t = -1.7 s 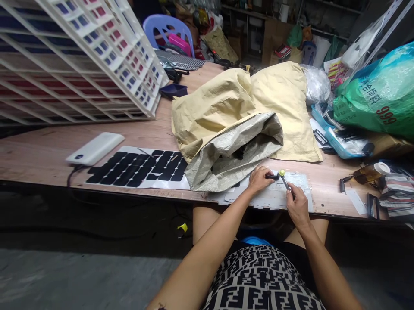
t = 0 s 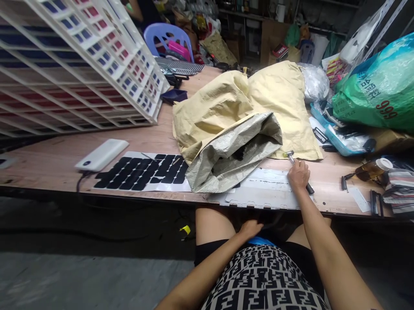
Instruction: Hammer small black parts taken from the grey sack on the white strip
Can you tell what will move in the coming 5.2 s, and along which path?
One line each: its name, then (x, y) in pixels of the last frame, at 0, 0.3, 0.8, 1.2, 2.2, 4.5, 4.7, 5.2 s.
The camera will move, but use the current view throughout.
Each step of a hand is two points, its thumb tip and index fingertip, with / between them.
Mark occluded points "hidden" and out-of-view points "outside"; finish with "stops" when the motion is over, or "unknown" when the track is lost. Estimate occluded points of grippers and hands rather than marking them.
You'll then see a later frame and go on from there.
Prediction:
small hammer with yellow tip: (299, 170) (298, 170) (298, 171) (299, 172) (289, 186) (298, 171) stops
small black part: hidden hidden hidden hidden hidden hidden (238, 153) (273, 178)
right hand: (294, 167)/(295, 161) (294, 167)/(295, 161) (294, 168)/(294, 162) (295, 167)/(294, 162) (291, 191)/(288, 182) (293, 168)/(294, 161) stops

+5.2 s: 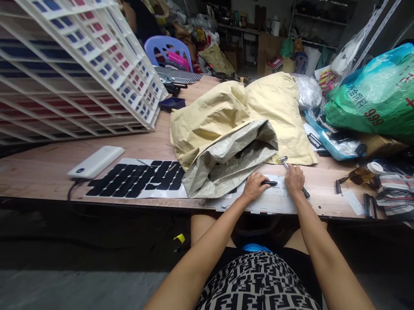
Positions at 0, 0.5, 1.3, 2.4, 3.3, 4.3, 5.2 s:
small hammer with yellow tip: (294, 175) (286, 189) (288, 176) (293, 177) (293, 178) (294, 179) (278, 188)
right hand: (291, 171)/(289, 166) (288, 193)/(285, 185) (288, 179)/(286, 172) (289, 174)/(289, 168) (288, 174)/(288, 169) (290, 175)/(288, 170) (281, 192)/(277, 185)

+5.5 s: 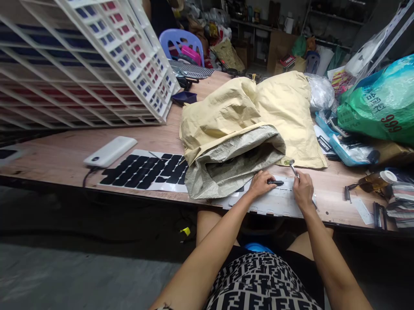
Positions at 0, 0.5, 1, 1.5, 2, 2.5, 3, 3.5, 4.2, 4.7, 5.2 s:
small hammer with yellow tip: (299, 180) (301, 179) (302, 179) (301, 179) (301, 178) (301, 184) (293, 194) (293, 186) (300, 179) (297, 179) (296, 186)
small black part: (276, 183) (275, 204) hidden hidden hidden hidden hidden hidden hidden hidden hidden
small black part: hidden hidden hidden (236, 158) (278, 183) (280, 183) (278, 183) (279, 183) (271, 228) hidden hidden
left hand: (277, 185)/(275, 182) (273, 208)/(274, 203) (270, 236)/(270, 230) (238, 159)/(235, 159) (275, 185)/(274, 182) (278, 186)/(278, 183) (278, 185)/(279, 183) (279, 186)/(279, 182) (270, 230)/(269, 229) (266, 205)/(264, 209) (235, 165)/(232, 163)
right hand: (298, 179)/(295, 172) (298, 174)/(298, 169) (297, 174)/(298, 169) (297, 175)/(298, 169) (297, 175)/(298, 170) (301, 184)/(299, 176) (295, 198)/(292, 189) (295, 189)/(292, 180) (298, 179)/(300, 172) (294, 180)/(296, 172) (293, 182)/(292, 178)

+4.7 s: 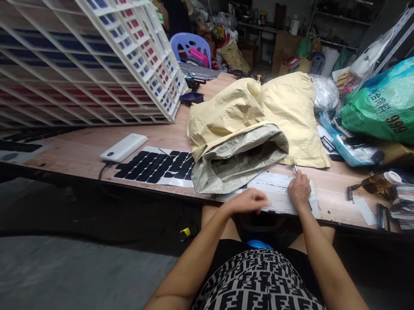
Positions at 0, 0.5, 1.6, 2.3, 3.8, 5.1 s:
small hammer with yellow tip: (299, 178) (298, 185) (296, 193) (303, 178) (301, 178) (306, 184)
small black part: hidden (236, 160) (280, 181) (280, 181) hidden hidden
left hand: (268, 202)/(266, 206) (239, 163)/(236, 161) (281, 184)/(281, 181) (282, 184)/(281, 180) (226, 163)/(226, 160) (280, 182)/(279, 178)
right hand: (296, 179)/(298, 171) (295, 180)/(294, 177) (297, 197)/(294, 186) (301, 180)/(302, 168) (296, 181)/(300, 169) (303, 185)/(300, 183)

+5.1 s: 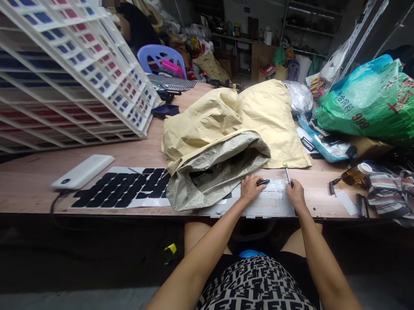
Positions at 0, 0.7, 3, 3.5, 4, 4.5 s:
small hammer with yellow tip: (290, 183) (278, 193) (287, 183) (287, 182) (286, 182) (281, 193)
left hand: (265, 184)/(264, 181) (265, 185)/(265, 182) (208, 174)/(210, 171) (262, 187)/(264, 184) (266, 188)/(266, 183) (266, 186)/(268, 185)
right hand: (287, 184)/(285, 183) (279, 198)/(277, 186) (285, 182)/(283, 172) (285, 182)/(284, 172) (286, 186)/(285, 177) (281, 200)/(280, 190)

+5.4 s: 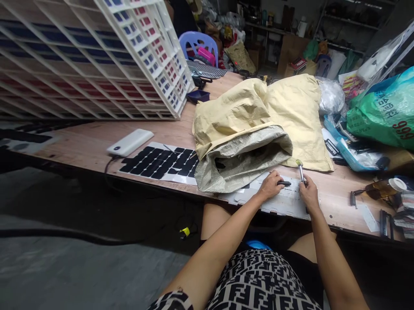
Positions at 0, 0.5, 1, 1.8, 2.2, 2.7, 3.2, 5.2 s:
small hammer with yellow tip: (303, 179) (301, 179) (304, 179) (308, 179) (308, 188) (300, 197) (299, 196) (308, 186)
small black part: (284, 183) (270, 230) hidden hidden hidden hidden hidden hidden
small black part: hidden hidden hidden (273, 183) (283, 186) (286, 185) (286, 185) hidden
left hand: (284, 185)/(284, 182) (272, 233)/(273, 228) (263, 198)/(263, 197) (273, 184)/(275, 183) (281, 188)/(284, 182) (285, 187)/(286, 184) (285, 187)/(286, 184) (225, 169)/(225, 167)

